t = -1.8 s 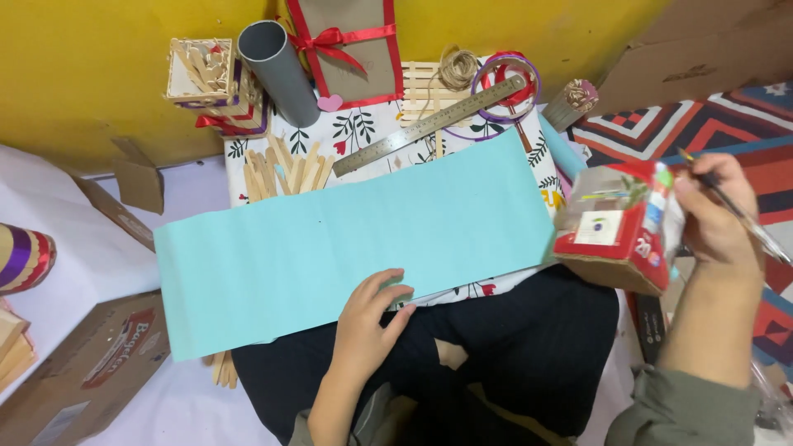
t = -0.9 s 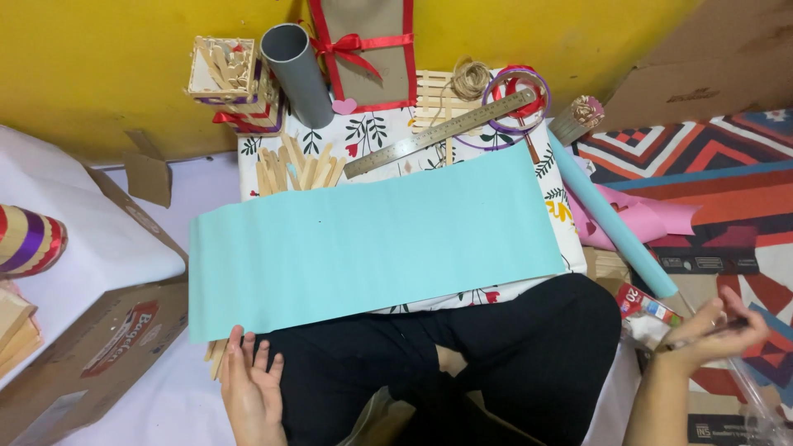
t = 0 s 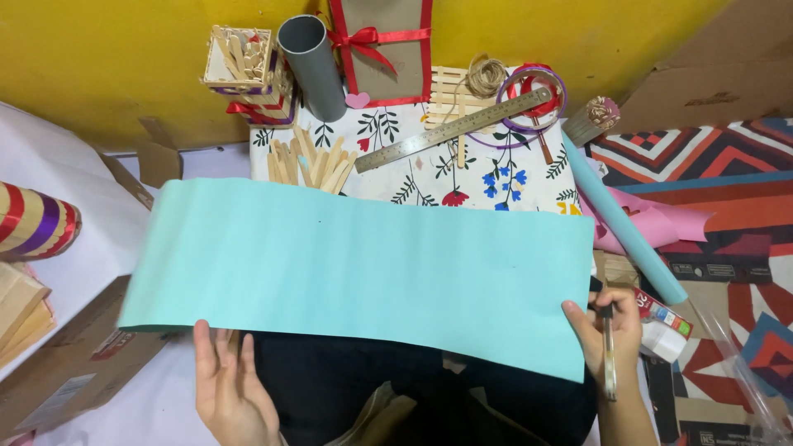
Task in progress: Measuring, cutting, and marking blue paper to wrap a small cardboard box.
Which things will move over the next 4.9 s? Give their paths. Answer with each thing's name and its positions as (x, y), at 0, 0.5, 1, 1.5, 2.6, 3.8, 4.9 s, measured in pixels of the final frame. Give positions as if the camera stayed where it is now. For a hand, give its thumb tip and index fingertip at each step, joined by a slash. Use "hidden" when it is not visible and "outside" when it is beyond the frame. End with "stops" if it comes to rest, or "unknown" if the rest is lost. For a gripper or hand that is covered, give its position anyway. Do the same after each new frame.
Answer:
long light blue paper sheet: (365, 270) (331, 234) (329, 234) (323, 238) (324, 227) stops
ballpoint pen: (607, 347) (551, 334) (499, 157) (499, 159) (523, 294) (566, 294) (530, 295)
steel ruler: (452, 130) (452, 130) (452, 130) (478, 128) (449, 247) (459, 249) (426, 243)
left hand: (232, 359)/(206, 324) (232, 268)/(187, 247) (427, 332)/(431, 318) (427, 332)/(432, 302) (449, 259)/(450, 248) (442, 260)/(449, 249) (387, 241)/(390, 228)
right hand: (570, 311)/(601, 305) (521, 310)/(562, 305) (481, 138)/(488, 120) (489, 132)/(494, 122) (510, 277)/(526, 269) (545, 286)/(564, 273) (511, 278)/(528, 271)

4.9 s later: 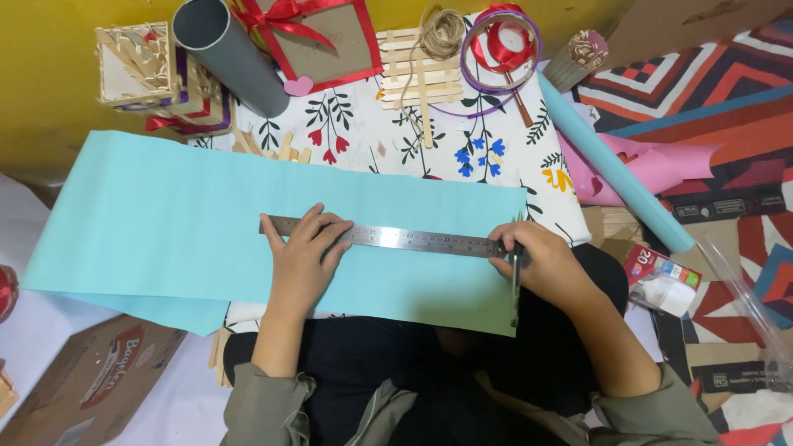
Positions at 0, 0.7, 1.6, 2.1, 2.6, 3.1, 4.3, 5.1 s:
ballpoint pen: (515, 279) (542, 276) (546, 276) (548, 280) stops
left hand: (350, 242)/(351, 227) (434, 255)/(440, 244) (437, 255)/(444, 248) (436, 259)/(444, 251) stops
right hand: (493, 261)/(511, 253) (513, 263)/(536, 256) (518, 268)/(543, 259) (519, 273)/(543, 262) stops

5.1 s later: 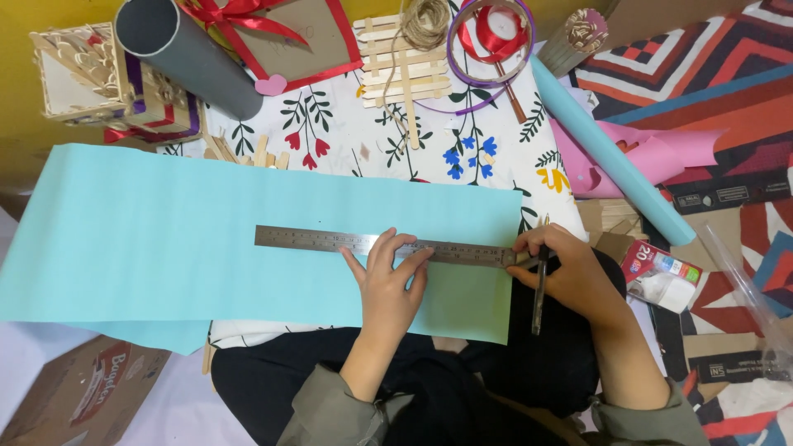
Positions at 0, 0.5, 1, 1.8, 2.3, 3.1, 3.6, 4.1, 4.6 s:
ballpoint pen: (540, 279) (540, 279) (540, 281) (542, 276) (518, 209) (475, 282) stops
steel ruler: (392, 247) (391, 245) (392, 247) (396, 245) (394, 242) (359, 231) stops
left hand: (425, 262)/(432, 253) (424, 263)/(431, 254) (423, 264)/(432, 256) (425, 291)/(456, 249) (423, 286)/(457, 247) (358, 265)/(313, 234) (329, 255)/(281, 228) (335, 251)/(290, 227) (409, 268)/(362, 230)
right hand: (513, 272)/(535, 260) (513, 274)/(536, 261) (511, 274)/(536, 261) (512, 270)/(534, 256) (466, 216)/(458, 216) (446, 252)/(445, 251) (444, 252)/(443, 254) (444, 252)/(443, 254) (448, 259)/(446, 251)

